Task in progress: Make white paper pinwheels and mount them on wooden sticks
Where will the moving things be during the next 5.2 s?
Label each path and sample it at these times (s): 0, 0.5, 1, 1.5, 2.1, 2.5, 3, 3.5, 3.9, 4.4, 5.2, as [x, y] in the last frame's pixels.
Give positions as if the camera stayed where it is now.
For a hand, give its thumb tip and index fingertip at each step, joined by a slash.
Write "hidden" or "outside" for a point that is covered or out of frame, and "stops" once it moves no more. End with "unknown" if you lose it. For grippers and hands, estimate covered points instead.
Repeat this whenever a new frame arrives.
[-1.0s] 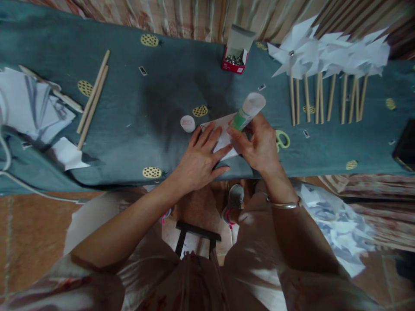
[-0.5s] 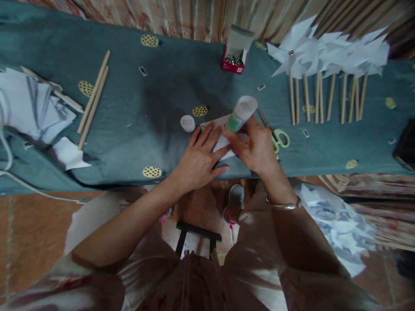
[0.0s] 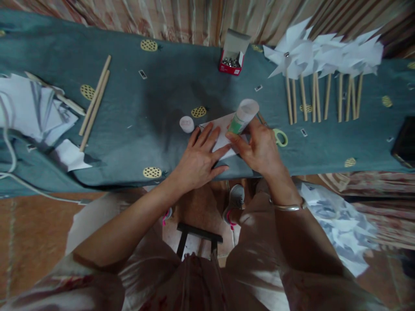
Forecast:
green and white glue stick: [242, 118] [285, 108] [265, 114] [247, 117] [244, 119] [240, 120] [223, 123] [174, 114] stops
white glue stick cap: [187, 124] [187, 124] [198, 126] [207, 127] [206, 128] [207, 128] [193, 133] [149, 127] [153, 128] stops
left hand: [226, 168]/[231, 147] [218, 152]/[225, 129] [204, 130]/[199, 120] [212, 134]/[207, 121] [212, 135]/[207, 122] [214, 135]/[207, 122] [212, 139]/[205, 127] [164, 126]/[161, 118] [201, 150]/[210, 140] [212, 150]/[215, 147] [218, 165]/[220, 162]
right hand: [227, 133]/[232, 127] [271, 111]/[267, 112] [258, 111]/[253, 117] [240, 119]/[238, 119] [236, 120]/[234, 123] [231, 120]/[230, 123] [205, 127]/[208, 134] [236, 145]/[231, 140] [233, 155]/[228, 146] [234, 156]/[228, 147] [226, 161]/[223, 164]

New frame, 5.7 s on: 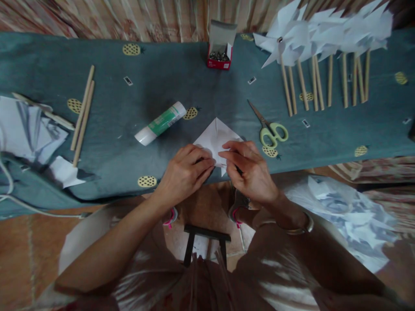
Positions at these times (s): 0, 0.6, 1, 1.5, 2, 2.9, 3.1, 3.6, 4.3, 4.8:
left hand: [214, 168]/[216, 165] [216, 165]/[217, 162] [214, 164]/[220, 160] [213, 161]/[218, 157] [214, 160]/[217, 155] [212, 159]/[217, 155] [212, 158]/[217, 155] [213, 160]/[218, 156] [215, 162]/[218, 158] [210, 160]/[215, 156]
right hand: [230, 162]/[216, 158] [223, 161]/[221, 165] [222, 156]/[221, 160] [224, 156]/[222, 159] [225, 156]/[222, 158] [228, 156]/[215, 151] [227, 156]/[213, 151] [227, 158]/[212, 152] [226, 157]/[213, 154] [241, 149]/[228, 137]

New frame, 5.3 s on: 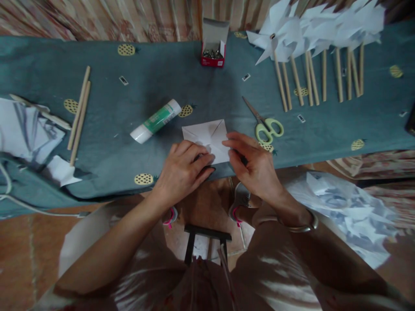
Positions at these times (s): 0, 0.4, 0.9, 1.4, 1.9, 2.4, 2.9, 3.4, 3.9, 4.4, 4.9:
left hand: [213, 168]/[214, 160] [212, 164]/[214, 161] [207, 164]/[207, 163] [207, 170]/[209, 167] [208, 169]/[212, 165] [209, 168]/[213, 164] [209, 167]/[214, 164] [208, 167]/[215, 164] [209, 166]/[211, 163] [204, 162]/[206, 159] [210, 168]/[210, 161]
right hand: [232, 153]/[221, 146] [230, 156]/[220, 150] [226, 167]/[217, 154] [219, 160]/[217, 162] [217, 156]/[216, 160] [218, 156]/[218, 156] [219, 156]/[211, 153] [218, 160]/[206, 155] [215, 162]/[201, 155] [232, 150]/[218, 139] [229, 155]/[218, 145]

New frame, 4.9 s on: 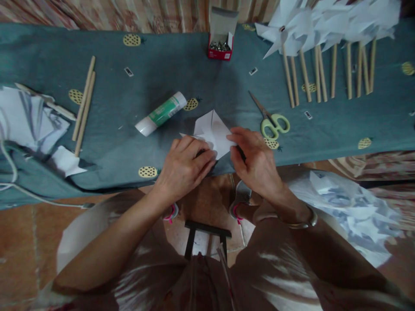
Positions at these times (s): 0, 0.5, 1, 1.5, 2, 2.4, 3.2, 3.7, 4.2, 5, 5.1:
left hand: [214, 162]/[215, 155] [214, 160]/[214, 157] [207, 163]/[209, 162] [205, 168]/[209, 165] [210, 171]/[216, 163] [210, 169]/[215, 163] stops
right hand: [234, 149]/[223, 139] [235, 155]/[225, 144] [232, 158]/[224, 155] [228, 158]/[222, 161] [219, 153]/[216, 155] [218, 150]/[216, 155] [216, 150]/[216, 150] [217, 151]/[212, 149] [218, 154]/[209, 153] [221, 157]/[205, 152] [221, 157]/[205, 152]

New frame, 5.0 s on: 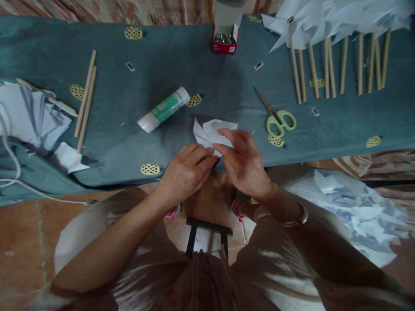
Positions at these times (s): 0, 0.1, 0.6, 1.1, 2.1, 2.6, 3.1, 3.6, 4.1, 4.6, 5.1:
left hand: [213, 165]/[217, 160] [213, 165]/[217, 160] [213, 165]/[218, 160] [214, 165]/[216, 161] [190, 145]/[198, 142] [216, 161]/[215, 155] [212, 159]/[210, 159] [211, 163]/[212, 163] [212, 166]/[214, 164] [215, 169]/[220, 162] [215, 168]/[219, 162]
right hand: [224, 155]/[209, 149] [225, 154]/[208, 149] [227, 153]/[211, 146] [218, 156]/[203, 149] [236, 139]/[231, 126] [235, 143]/[228, 135] [246, 150]/[230, 142] [230, 161]/[225, 156] [226, 154]/[221, 158] [224, 152]/[223, 158] [222, 152]/[225, 156]

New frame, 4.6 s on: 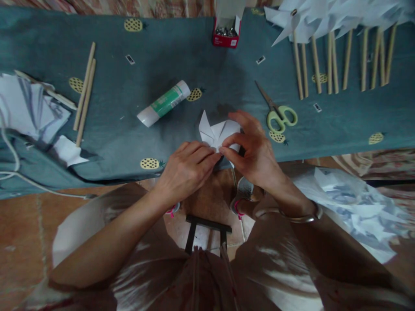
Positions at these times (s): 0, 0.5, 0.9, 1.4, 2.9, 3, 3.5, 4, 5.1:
right hand: [224, 147]/[223, 153] [222, 148]/[224, 151] [222, 148]/[224, 151] [223, 148]/[220, 146] [226, 149]/[212, 146] [226, 149]/[210, 146] [239, 143]/[224, 136] [242, 136]/[232, 125] [236, 151]/[230, 146]

